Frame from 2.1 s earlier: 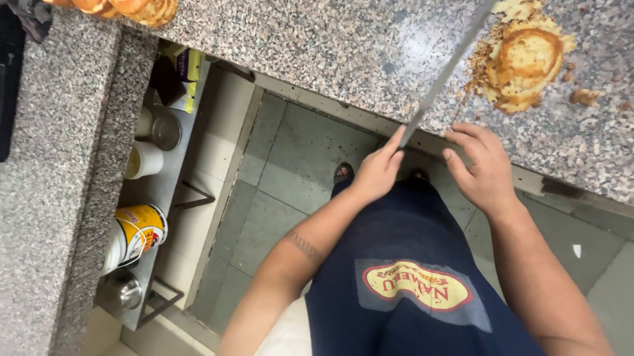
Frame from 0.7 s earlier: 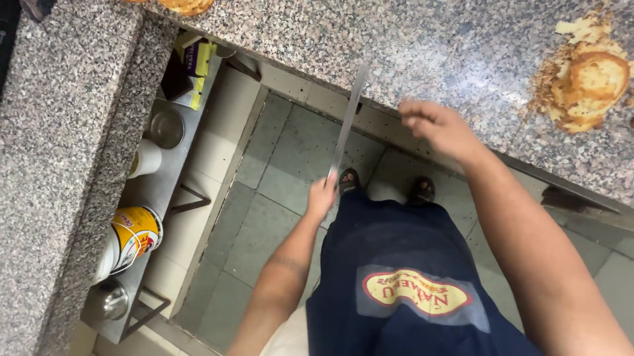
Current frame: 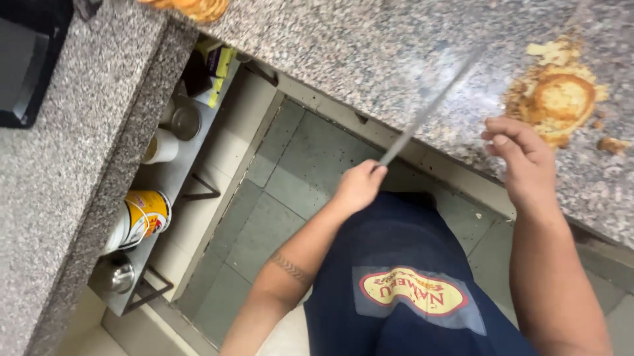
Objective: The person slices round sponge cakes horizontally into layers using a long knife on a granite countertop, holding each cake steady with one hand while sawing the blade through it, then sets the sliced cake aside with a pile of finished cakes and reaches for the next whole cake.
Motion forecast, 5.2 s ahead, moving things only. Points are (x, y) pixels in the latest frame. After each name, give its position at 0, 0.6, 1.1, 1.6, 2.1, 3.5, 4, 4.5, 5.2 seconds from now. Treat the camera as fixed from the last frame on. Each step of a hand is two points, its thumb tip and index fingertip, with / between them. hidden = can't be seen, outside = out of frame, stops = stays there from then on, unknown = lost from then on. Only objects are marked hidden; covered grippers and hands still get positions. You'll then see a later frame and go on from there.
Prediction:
long serrated knife with black handle: (424, 115) (353, 129) (325, 44) outside (469, 22) (286, 36) (326, 59) (335, 64) (337, 49)
round golden sponge cake: hidden outside outside outside outside outside (390, 44) (375, 36) (376, 38)
left hand: (378, 168)/(375, 168) (344, 172)/(342, 150) (329, 87)/(331, 77) (417, 39)/(432, 23) (387, 78)/(410, 44) (266, 103)/(266, 83) (286, 128)/(296, 119) (289, 135)/(297, 116) (292, 108)/(305, 89)
right hand: (502, 138)/(494, 127) (541, 180)/(536, 168) (567, 186)/(565, 172) (544, 158)/(542, 145) (608, 118)/(610, 107) outside (405, 63)/(433, 28) (356, 83)/(373, 41) (369, 81)/(378, 45)

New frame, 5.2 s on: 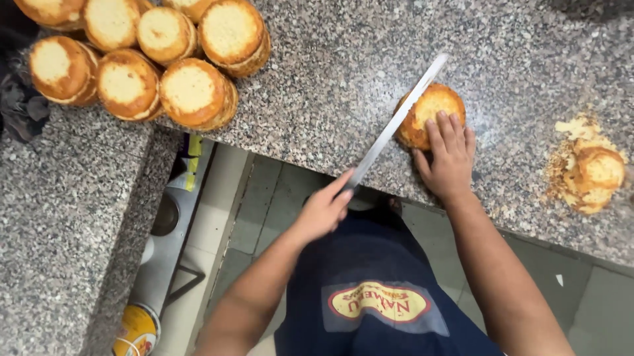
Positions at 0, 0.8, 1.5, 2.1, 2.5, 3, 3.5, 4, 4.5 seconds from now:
long serrated knife with black handle: (391, 129) (351, 179) (369, 148) (463, 183) (486, 161) (480, 132) (315, 112) (387, 135) (480, 169)
round golden sponge cake: (430, 116) (423, 121) (444, 118) (444, 118) (444, 118) (444, 118) (430, 125) outside outside
left hand: (349, 194)/(353, 169) (306, 218)/(318, 195) (315, 221)/(322, 198) (414, 226)/(428, 204) (419, 217)/(432, 192) (392, 206)/(395, 182) (297, 190)/(289, 167) (358, 200)/(354, 175) (422, 226)/(437, 200)
right hand: (416, 151)/(430, 120) (412, 152)/(425, 121) (441, 151)/(487, 117) (587, 149)/(563, 129) outside (587, 165)/(602, 157) (405, 147)/(435, 104) outside outside

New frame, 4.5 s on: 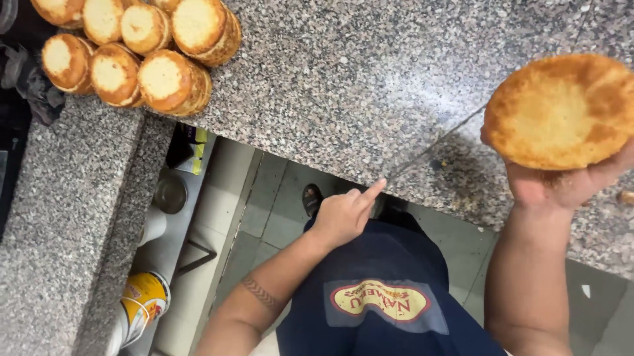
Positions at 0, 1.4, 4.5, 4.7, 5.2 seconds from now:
long serrated knife with black handle: (426, 150) (273, 112) (368, 112) (352, 143) (354, 141)
round golden sponge cake: (560, 112) (442, 143) stops
left hand: (369, 207)/(381, 181) (261, 166)/(266, 183) (312, 207)/(321, 204) (310, 212)/(315, 206) (303, 208)/(305, 200)
right hand: (627, 146)/(582, 92) (316, 198)/(317, 176) unknown

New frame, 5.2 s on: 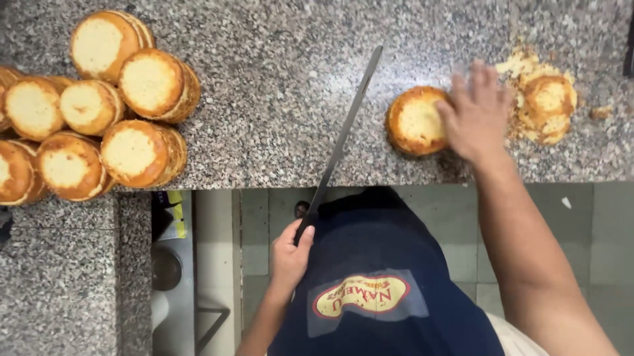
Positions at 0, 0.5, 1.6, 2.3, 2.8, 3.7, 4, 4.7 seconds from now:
long serrated knife with black handle: (340, 145) (338, 136) (364, 170) (375, 144) (380, 142) (382, 172) (387, 173) (414, 168)
round golden sponge cake: (420, 122) (419, 122) (428, 126) (428, 119) (429, 115) (434, 117) (434, 116) (439, 116)
left hand: (311, 229)/(309, 220) (313, 222)/(310, 209) (323, 239)/(321, 217) (334, 208)/(333, 184) (338, 201)/(340, 177) (344, 219)/(347, 196) (343, 223)/(347, 199) (360, 214)/(365, 191)
right hand: (430, 107)/(445, 73) (419, 130)/(422, 100) (431, 115)/(448, 82) (433, 104)/(450, 82) (441, 98)/(459, 81) (464, 103)/(491, 83) (466, 99)/(501, 81) (469, 101)/(513, 84)

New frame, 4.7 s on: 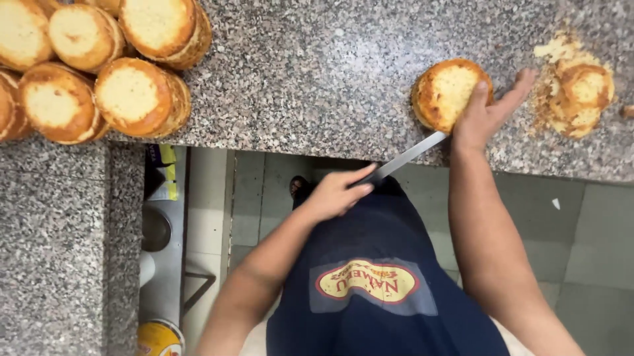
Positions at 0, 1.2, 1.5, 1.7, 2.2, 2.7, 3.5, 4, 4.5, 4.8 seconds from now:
long serrated knife with black handle: (421, 148) (275, 116) (308, 68) (322, 111) (383, 113) (381, 128) (393, 113) (391, 112) (398, 115) (378, 153)
round golden sponge cake: (452, 96) (449, 96) (448, 96) (448, 96) (448, 96) (440, 95) (442, 91) (435, 89) (443, 80) (443, 89)
browned top layer of sponge cake: hidden (438, 95) (259, 65) stops
left hand: (361, 193)/(368, 169) (265, 200)/(236, 181) (278, 199)/(252, 175) (301, 204)/(284, 179) (346, 187)/(342, 163) (337, 200)/(336, 177) (350, 173)/(353, 147) (348, 166)/(354, 140) (359, 165)/(365, 140) (331, 203)/(339, 179)
right hand: (484, 82)/(533, 67) (472, 71)/(458, 56) (367, 57)/(368, 41) (422, 82)/(415, 71) (509, 94)/(503, 86) (487, 82)/(493, 67) (451, 75)/(471, 51) (459, 75)/(478, 57) (478, 68)/(505, 43) (482, 77)/(509, 50)

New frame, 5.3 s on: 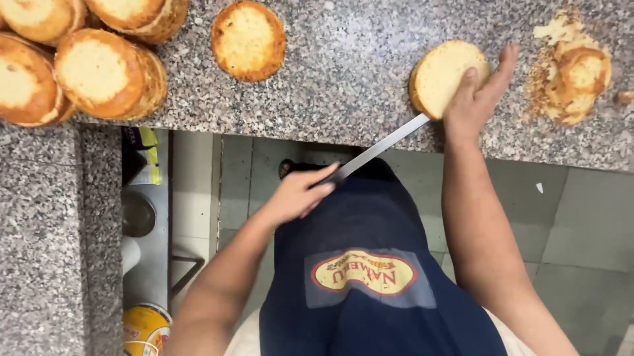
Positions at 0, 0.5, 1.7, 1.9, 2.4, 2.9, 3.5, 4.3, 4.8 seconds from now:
long serrated knife with black handle: (388, 141) (405, 140) (255, 111) (277, 126) (283, 122) (296, 61) (359, 82) (321, 47) (45, 44)
round golden sponge cake: (449, 80) (448, 80) (441, 91) (441, 91) (441, 91) (441, 91) (464, 82) (450, 47) outside
browned top layer of sponge cake: (248, 41) (248, 41) (255, 15) (340, 11) (481, 52) (481, 70) (445, 81) (448, 52) outside
left hand: (332, 189)/(341, 165) (341, 184)/(349, 161) (251, 175)/(242, 154) (260, 186)/(250, 169) (275, 179)/(266, 158) (279, 163)/(270, 141) (316, 164)/(308, 142) (292, 134)/(281, 110) (149, 173)/(119, 159)
right hand: (476, 69)/(513, 47) (469, 72)/(516, 48) (395, 45)/(390, 23) (394, 21)/(355, 17) (524, 51)/(471, 28) (492, 56)/(498, 29) (447, 71)/(478, 33) (452, 42)/outside outside

